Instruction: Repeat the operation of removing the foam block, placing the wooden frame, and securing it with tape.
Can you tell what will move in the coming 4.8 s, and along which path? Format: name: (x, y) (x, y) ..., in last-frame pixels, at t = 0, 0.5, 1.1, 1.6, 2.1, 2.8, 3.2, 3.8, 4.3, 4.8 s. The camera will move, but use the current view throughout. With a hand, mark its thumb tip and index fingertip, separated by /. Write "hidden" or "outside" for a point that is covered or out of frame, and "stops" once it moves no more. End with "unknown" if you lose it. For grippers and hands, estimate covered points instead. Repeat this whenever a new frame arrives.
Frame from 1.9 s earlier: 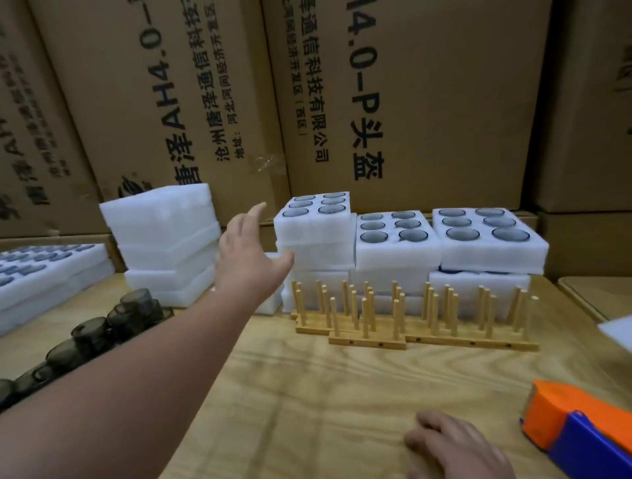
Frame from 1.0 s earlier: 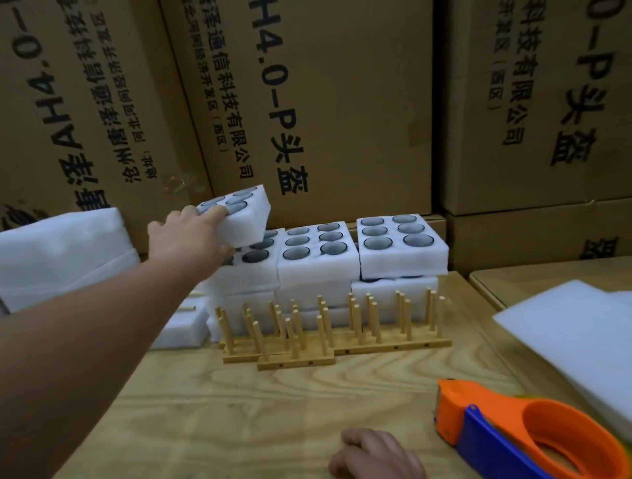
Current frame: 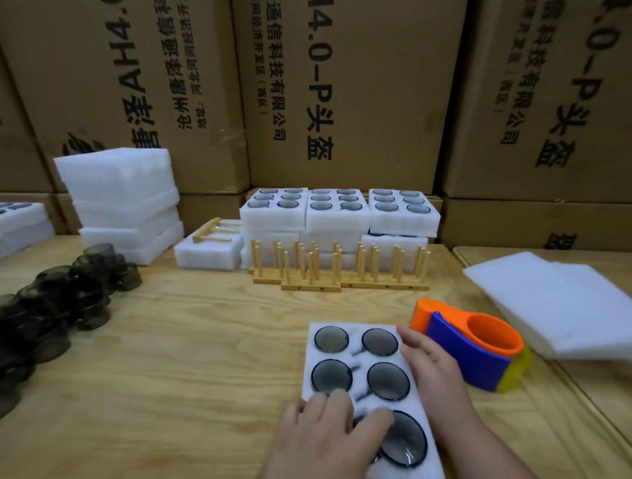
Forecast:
white foam block with six cups: (361, 395) (368, 395) (359, 409) stops
thin white foam sheet: (541, 296) (541, 296) (541, 296) (541, 296) (536, 291) (533, 292) (535, 288) (433, 237) (366, 348) (364, 384)
left hand: outside/(381, 450) (416, 403)/(389, 335) (334, 310)/(322, 299) (294, 349)/(287, 331) stops
right hand: (397, 348)/(393, 328) (403, 350)/(394, 327) (401, 353)/(392, 331) (400, 336)/(389, 329) (550, 273)/(536, 266) (530, 333)/(561, 300) (544, 302)/(564, 306) (475, 275)/(457, 255) (370, 388)/(360, 378) outside/(355, 469)

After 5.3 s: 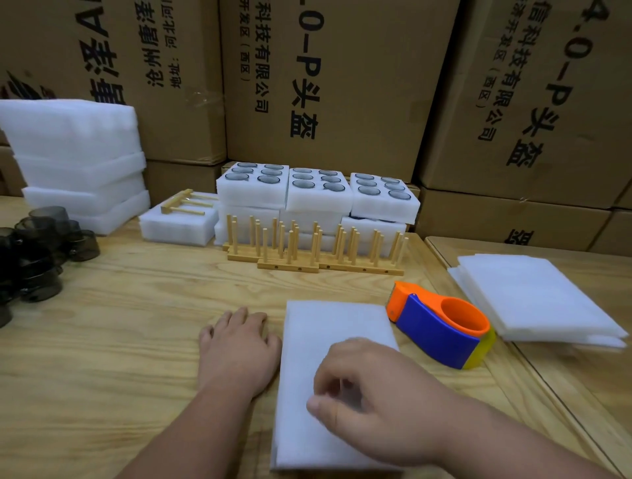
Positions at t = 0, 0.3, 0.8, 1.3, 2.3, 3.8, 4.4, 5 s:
white foam block with six cups: (342, 389) (342, 389) (342, 389) (342, 391) (341, 390) (331, 381) stops
left hand: (270, 329)/(263, 309) (270, 328)/(264, 308) (261, 310)/(273, 300) (300, 349)/(297, 304) (295, 342)/(305, 312) (270, 302)/(271, 297) (285, 260)/(278, 259) (288, 252)/(283, 255)
right hand: (304, 405)/(312, 391) (295, 396)/(298, 324) (294, 378)/(296, 319) (362, 338)/(370, 306) (383, 345)/(380, 324) (395, 334)/(386, 320) (390, 342)/(378, 330) (389, 340)/(379, 332)

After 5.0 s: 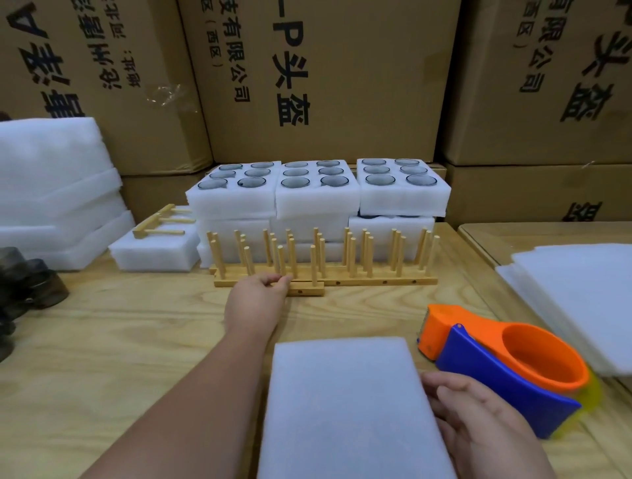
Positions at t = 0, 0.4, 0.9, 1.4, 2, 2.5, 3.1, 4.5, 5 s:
wooden frame with three pegs: (287, 278) (249, 292) (314, 391) (345, 433) (348, 449) (345, 452) (343, 475) stops
orange and blue tape dispenser: (506, 365) (506, 365) (506, 365) (506, 365) (506, 365) (506, 365) (506, 365) (530, 316) (486, 436)
left hand: (284, 271)/(280, 274) (245, 293)/(250, 293) (310, 366)/(303, 373) (351, 421)/(340, 410) (360, 418)/(356, 373) outside/(312, 368) (249, 436)/(278, 385) outside/(335, 385) unknown
right hand: (430, 398)/(413, 388) (433, 394)/(415, 384) (434, 377)/(415, 384) (427, 377)/(411, 377) (410, 394)/(411, 372) (412, 397)/(410, 378) (426, 403)/(410, 368) outside/(547, 283) unknown

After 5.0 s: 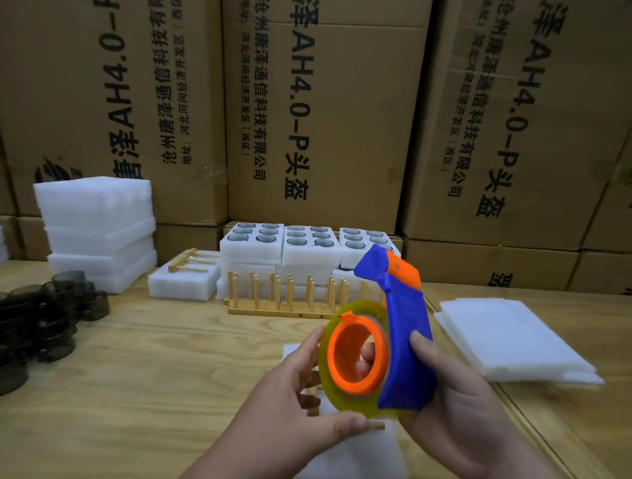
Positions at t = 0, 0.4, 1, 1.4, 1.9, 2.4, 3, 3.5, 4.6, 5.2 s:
orange and blue tape dispenser: (380, 336) (378, 323) (377, 345) (370, 349) (359, 361) (355, 357) (353, 353) (358, 355) (373, 360) (339, 335)
left hand: (375, 431)/(331, 316) (304, 338)/(304, 280) (349, 384)/(361, 339) (328, 341)/(334, 306) (332, 371)/(338, 351) (320, 369)/(320, 342) (310, 365)/(319, 349) (312, 377)/(339, 350) (365, 371)/(354, 359) (314, 334)/(314, 330)
right hand: (408, 346)/(365, 337) (374, 385)/(379, 341) (382, 394)/(374, 362) (380, 394)/(374, 370) (375, 395)/(370, 373) (377, 370)/(374, 361) (377, 351)/(368, 348) (380, 360)/(373, 352) (398, 385)/(390, 368) (360, 368)/(359, 350)

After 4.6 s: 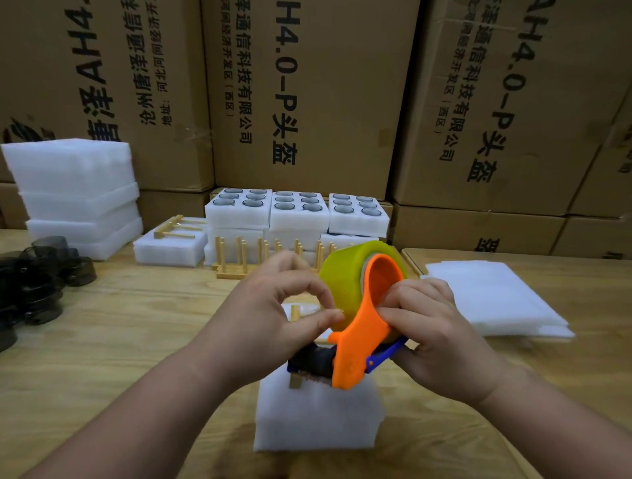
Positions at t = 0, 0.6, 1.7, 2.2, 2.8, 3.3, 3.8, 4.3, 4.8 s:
orange and blue tape dispenser: (353, 311) (319, 287) (351, 276) (332, 283) (332, 287) (343, 300) (345, 305) (346, 305) (374, 311)
left hand: (343, 318)/(333, 308) (293, 285)/(294, 281) (220, 305)/(224, 315) (233, 340)/(240, 358) (254, 348)/(255, 370) (260, 359)/(255, 368) (342, 330)/(285, 277) (331, 340)/(282, 271) (303, 349)/(289, 289)
right hand: (378, 335)/(371, 320) (341, 320)/(341, 303) (352, 267)/(359, 264) (292, 251)/(324, 259) (284, 256)/(320, 261) (306, 271)/(333, 277) (317, 283)/(322, 279) (367, 303)/(317, 271) (401, 311)/(353, 275)

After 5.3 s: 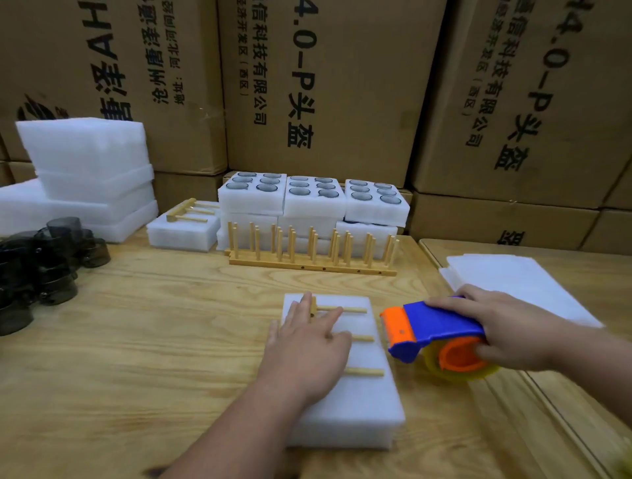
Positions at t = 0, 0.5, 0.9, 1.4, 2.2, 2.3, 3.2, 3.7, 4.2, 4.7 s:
white foam block with six cups: (336, 376) (336, 376) (336, 376) (336, 376) (336, 376) (336, 376) (336, 376) (336, 376) (323, 369) (205, 317)
thin white foam sheet: (336, 357) (336, 357) (336, 357) (336, 357) (336, 357) (336, 357) (336, 357) (336, 357) (325, 351) (203, 299)
wooden frame with three pegs: (334, 338) (334, 338) (334, 338) (334, 338) (334, 338) (334, 338) (334, 338) (334, 338) (324, 333) (206, 285)
orange and blue tape dispenser: (440, 336) (444, 341) (478, 347) (432, 341) (466, 368) (475, 362) (445, 324) (443, 330) stops
left hand: (343, 330)/(342, 298) (403, 356)/(378, 296) (395, 353)/(379, 303) (401, 352)/(381, 305) (392, 348)/(379, 305) (392, 349)/(379, 306) (393, 342)/(379, 306) (394, 343)/(382, 308) (390, 406)/(391, 365) (253, 343)/(255, 321)
right hand: (467, 345)/(423, 296) (472, 353)/(435, 300) (504, 362)/(469, 307) (427, 327)/(384, 306) (467, 355)/(418, 334) (477, 347)/(432, 323) (396, 334)/(407, 322) (383, 357)/(381, 343) (381, 351)/(381, 355) (372, 343)/(378, 356)

